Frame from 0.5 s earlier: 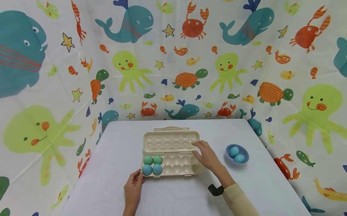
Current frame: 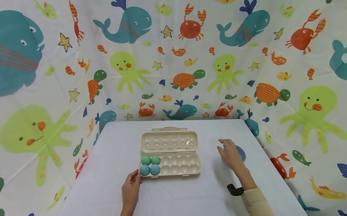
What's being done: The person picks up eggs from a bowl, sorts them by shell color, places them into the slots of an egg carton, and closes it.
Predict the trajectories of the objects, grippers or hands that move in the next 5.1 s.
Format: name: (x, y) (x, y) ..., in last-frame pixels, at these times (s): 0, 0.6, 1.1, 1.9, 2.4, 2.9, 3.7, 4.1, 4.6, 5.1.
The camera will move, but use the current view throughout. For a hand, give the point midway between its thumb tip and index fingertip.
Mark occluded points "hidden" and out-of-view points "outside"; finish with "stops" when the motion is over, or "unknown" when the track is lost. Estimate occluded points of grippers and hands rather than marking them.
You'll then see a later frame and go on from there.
blue egg: hidden hidden hidden hidden hidden hidden (227, 144) (211, 145) (191, 150) (170, 162)
right hand: (216, 144) (233, 149) (235, 155) (231, 157) (231, 158) (232, 157) (224, 142) (208, 143) (187, 149) (165, 162)

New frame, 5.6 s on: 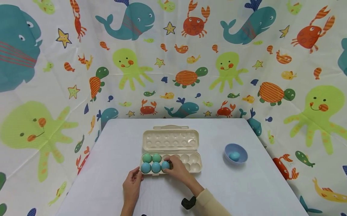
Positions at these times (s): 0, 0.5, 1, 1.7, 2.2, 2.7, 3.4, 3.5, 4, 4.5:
right hand: (161, 166) (161, 167) (162, 165) (182, 151) (207, 144) (228, 146) (233, 153) stops

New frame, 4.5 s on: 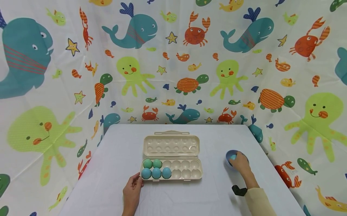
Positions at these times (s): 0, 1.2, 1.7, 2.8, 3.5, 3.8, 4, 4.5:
blue egg: (233, 158) (217, 149) (199, 155) (177, 172) stops
right hand: (232, 157) (214, 149) (194, 155) (171, 172) (170, 173) (170, 173) (172, 171) (177, 149)

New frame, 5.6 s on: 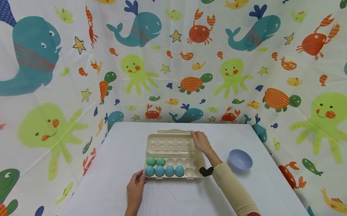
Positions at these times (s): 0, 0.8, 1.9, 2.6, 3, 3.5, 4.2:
beige plastic egg carton: (175, 156) (175, 156) (175, 156) (175, 162) (174, 166) stops
left hand: (140, 173) (140, 137) (151, 133) (148, 144) (152, 161) (157, 172) (156, 174)
right hand: (189, 133) (190, 133) (190, 136) (193, 147) (191, 163) (189, 172) (189, 174)

